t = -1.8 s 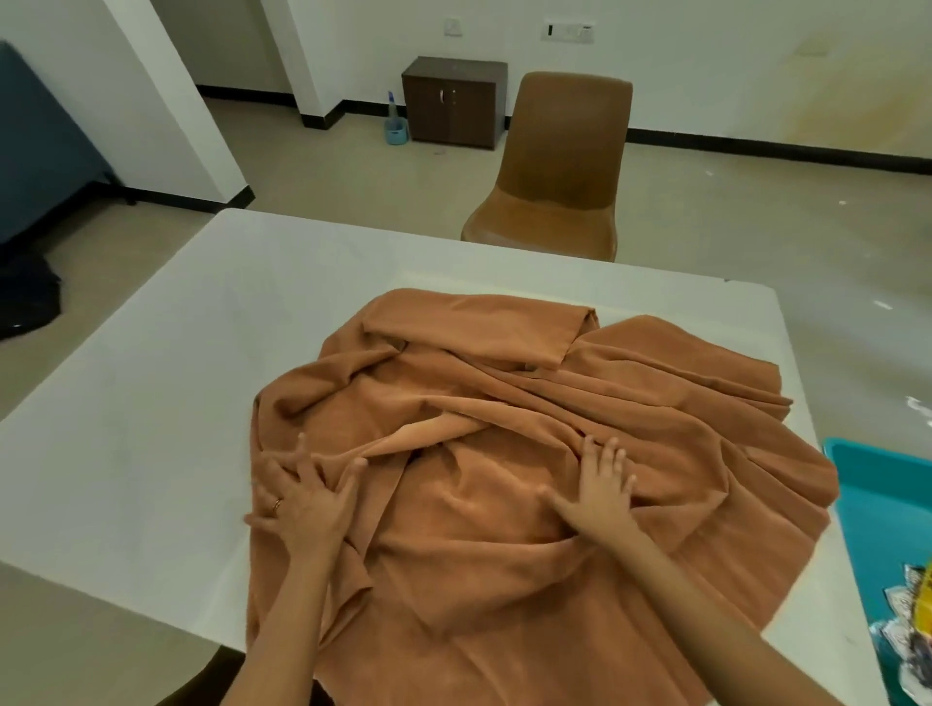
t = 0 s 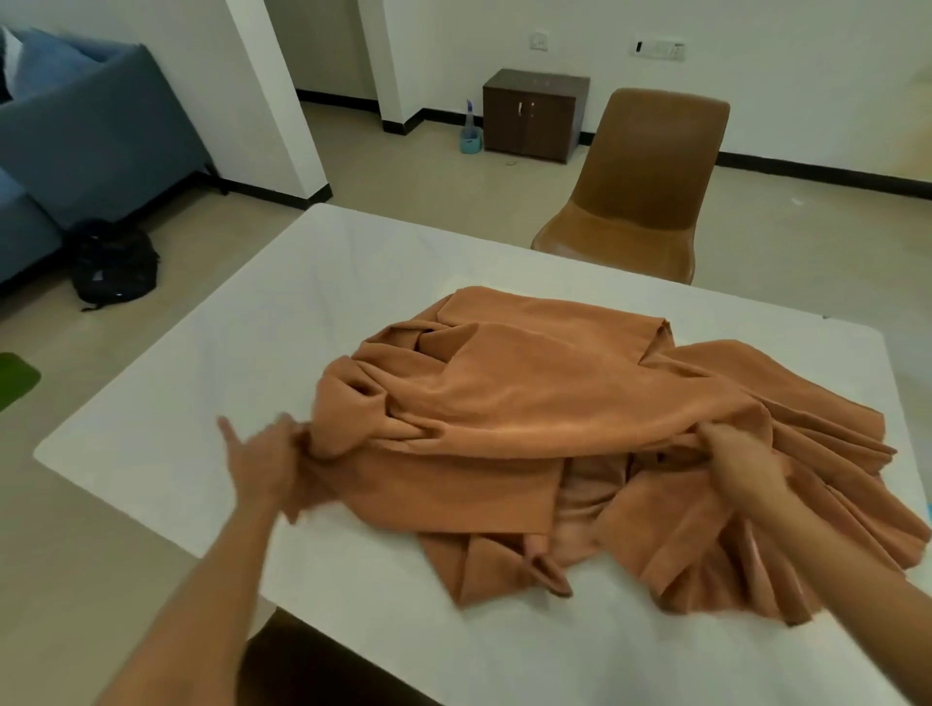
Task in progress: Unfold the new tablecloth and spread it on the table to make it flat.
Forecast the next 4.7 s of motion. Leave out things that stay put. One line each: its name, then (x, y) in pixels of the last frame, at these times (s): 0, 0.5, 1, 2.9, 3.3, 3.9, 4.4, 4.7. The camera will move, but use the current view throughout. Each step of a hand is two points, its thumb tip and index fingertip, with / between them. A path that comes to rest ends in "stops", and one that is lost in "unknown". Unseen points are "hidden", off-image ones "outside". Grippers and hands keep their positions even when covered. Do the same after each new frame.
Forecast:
orange-brown tablecloth: (561, 429) (528, 430) (502, 430) (483, 443) (475, 450) (503, 468) (477, 470) (486, 478)

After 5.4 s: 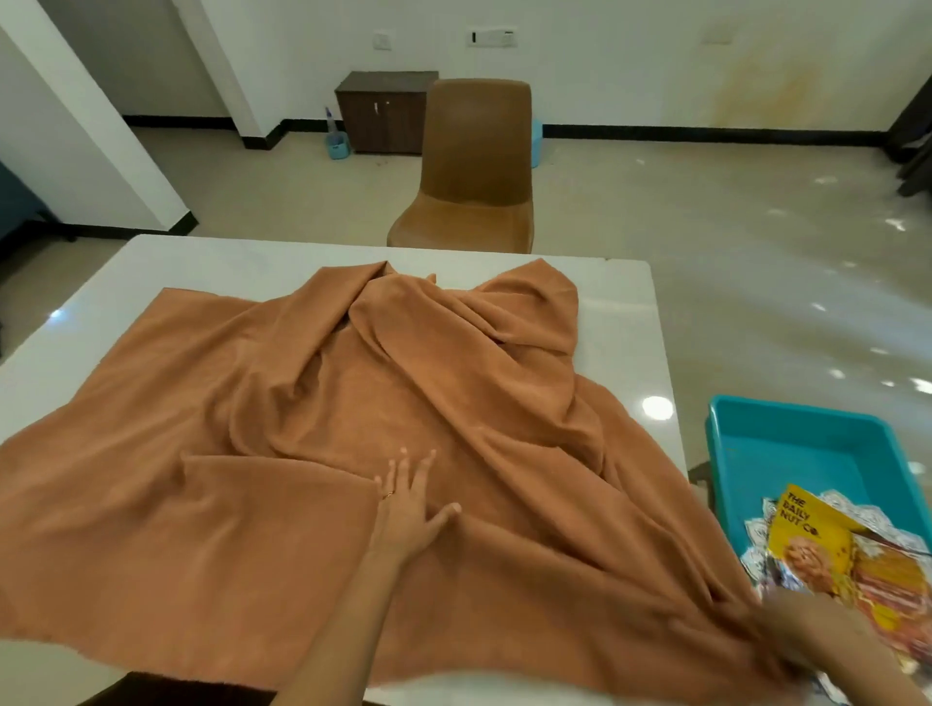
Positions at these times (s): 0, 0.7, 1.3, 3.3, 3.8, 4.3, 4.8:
orange-brown tablecloth: (371, 480) (387, 479) (399, 455) (435, 400) (433, 386) (409, 374) (400, 407)
left hand: (457, 506)/(427, 453) (384, 563)/(339, 583) (476, 437)/(445, 424) (452, 388)/(428, 367) (463, 372)/(439, 349) (421, 323)/(409, 310) (381, 363)/(362, 340)
right hand: (731, 576)/(735, 562) (574, 543)/(565, 503) (677, 456)/(723, 461) (690, 313)/(701, 312) (577, 364)/(598, 338) (609, 350)/(645, 343) (523, 426)/(554, 389)

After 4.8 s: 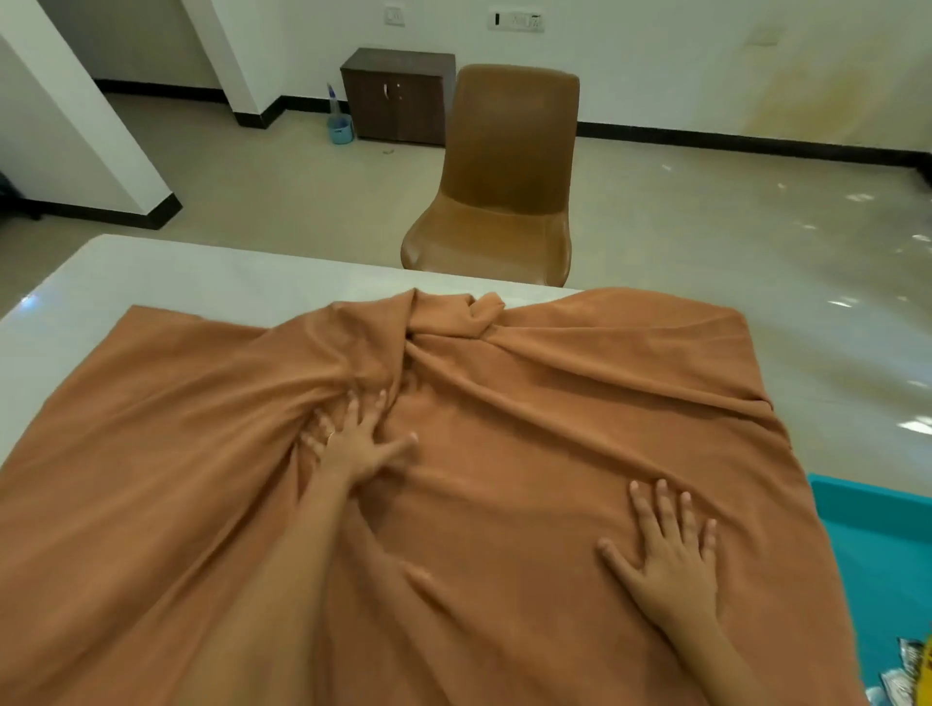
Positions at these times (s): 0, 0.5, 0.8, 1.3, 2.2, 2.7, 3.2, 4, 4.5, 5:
orange-brown tablecloth: (437, 502) (420, 583) (429, 647) (415, 665) outside (116, 669) (134, 656) outside outside outside
left hand: (411, 438)/(383, 399) (265, 677)/(225, 608) outside outside outside outside outside outside outside outside
right hand: (607, 545)/(641, 487) outside/(600, 620) outside/(618, 658) outside outside outside/(10, 619) (51, 664)/(80, 638) outside outside outside

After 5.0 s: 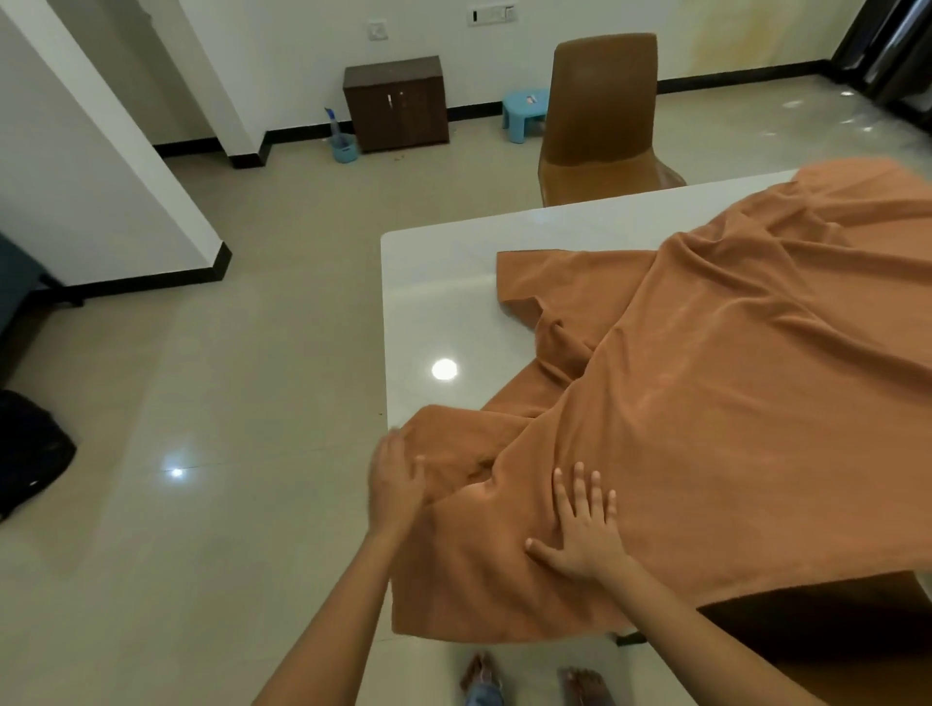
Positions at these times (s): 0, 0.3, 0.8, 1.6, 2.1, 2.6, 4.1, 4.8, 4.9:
orange-brown tablecloth: (706, 400) (704, 416) (672, 407) (668, 380) (589, 354) (589, 333) (549, 273) (564, 249) (566, 251)
left hand: (432, 456)/(415, 426) (503, 472)/(494, 429) (429, 432)/(402, 406) (440, 366)/(423, 354) (433, 341)/(430, 310) (415, 292)/(415, 274) (446, 231)/(449, 231) (507, 225)/(534, 223) (510, 229)/(539, 229)
right hand: (524, 540)/(567, 471) (542, 588)/(579, 509) (520, 532)/(569, 473) (526, 465)/(577, 434) (470, 418)/(521, 410) (431, 358)/(480, 344) (458, 241)/(485, 253) (471, 226)/(505, 239) (471, 226)/(505, 235)

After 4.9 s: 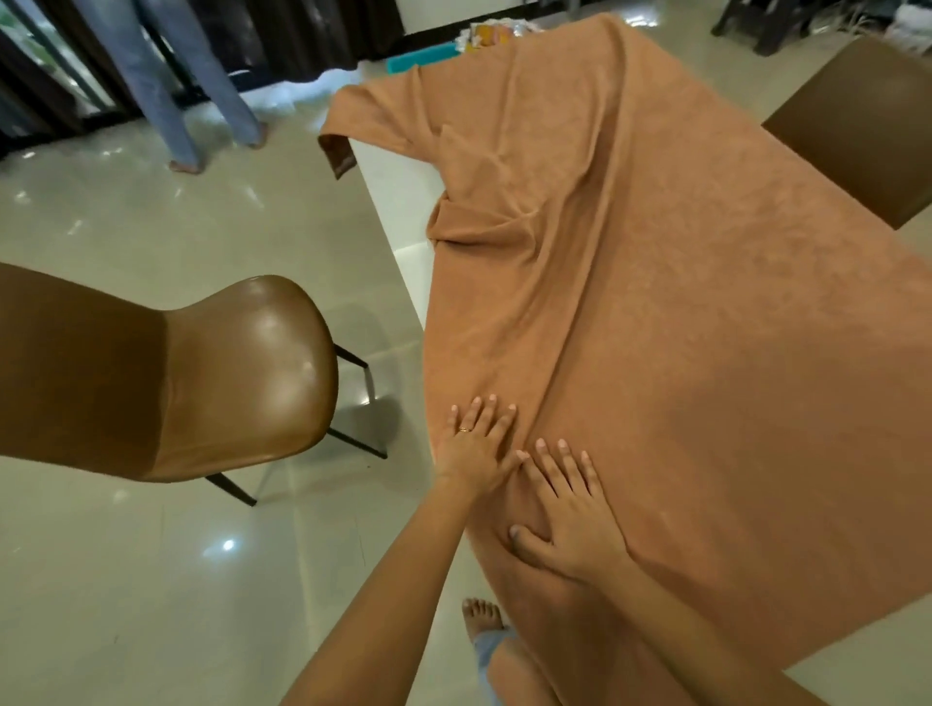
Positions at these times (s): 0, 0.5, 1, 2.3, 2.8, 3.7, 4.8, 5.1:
orange-brown tablecloth: (648, 328) (669, 301) (634, 274) (544, 192) (532, 174) (507, 132) (532, 147) (536, 170)
left hand: (520, 447)/(512, 401) (529, 384)/(519, 352) (491, 347)/(485, 328) (381, 200)/(368, 225) (356, 221)/(346, 232) (368, 116)/(354, 106) (405, 102)/(401, 89) (442, 123)/(449, 108)
right hand: (512, 527)/(527, 456) (546, 472)/(578, 426) (527, 406)/(568, 404) (384, 267)/(425, 230) (394, 256)/(417, 253) (388, 194)/(419, 165) (435, 187)/(472, 186) (442, 184)/(478, 184)

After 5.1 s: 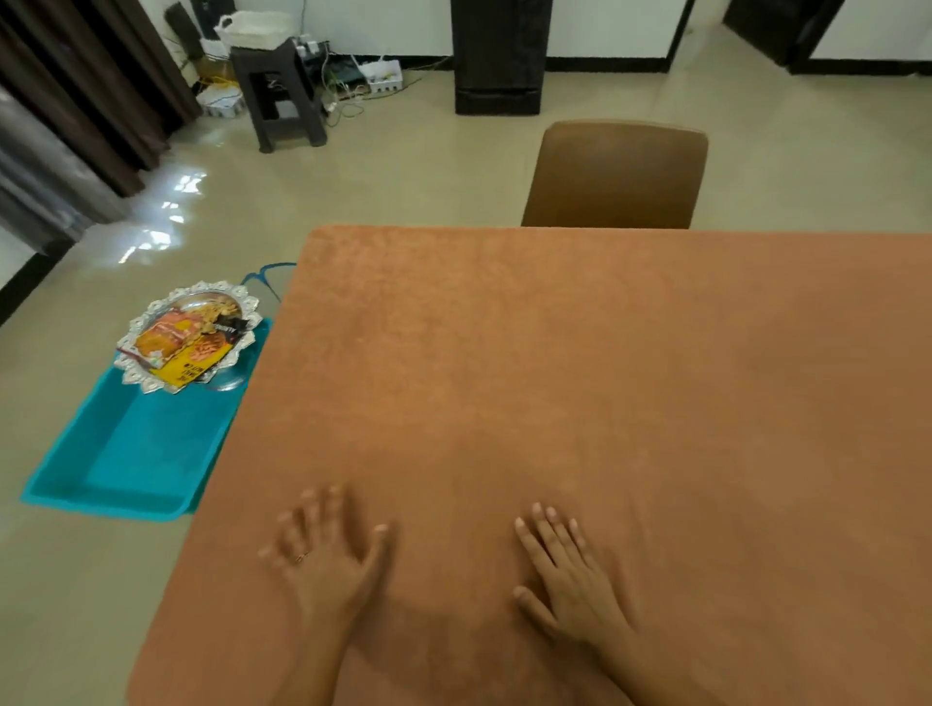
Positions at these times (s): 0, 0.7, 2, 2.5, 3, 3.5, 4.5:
orange-brown tablecloth: (582, 451) (684, 453) (857, 490) outside outside outside outside
left hand: (394, 526)/(346, 490) (667, 533)/(589, 491) outside outside outside outside outside
right hand: (513, 587)/(522, 525) (805, 620)/(833, 561) outside outside outside outside outside

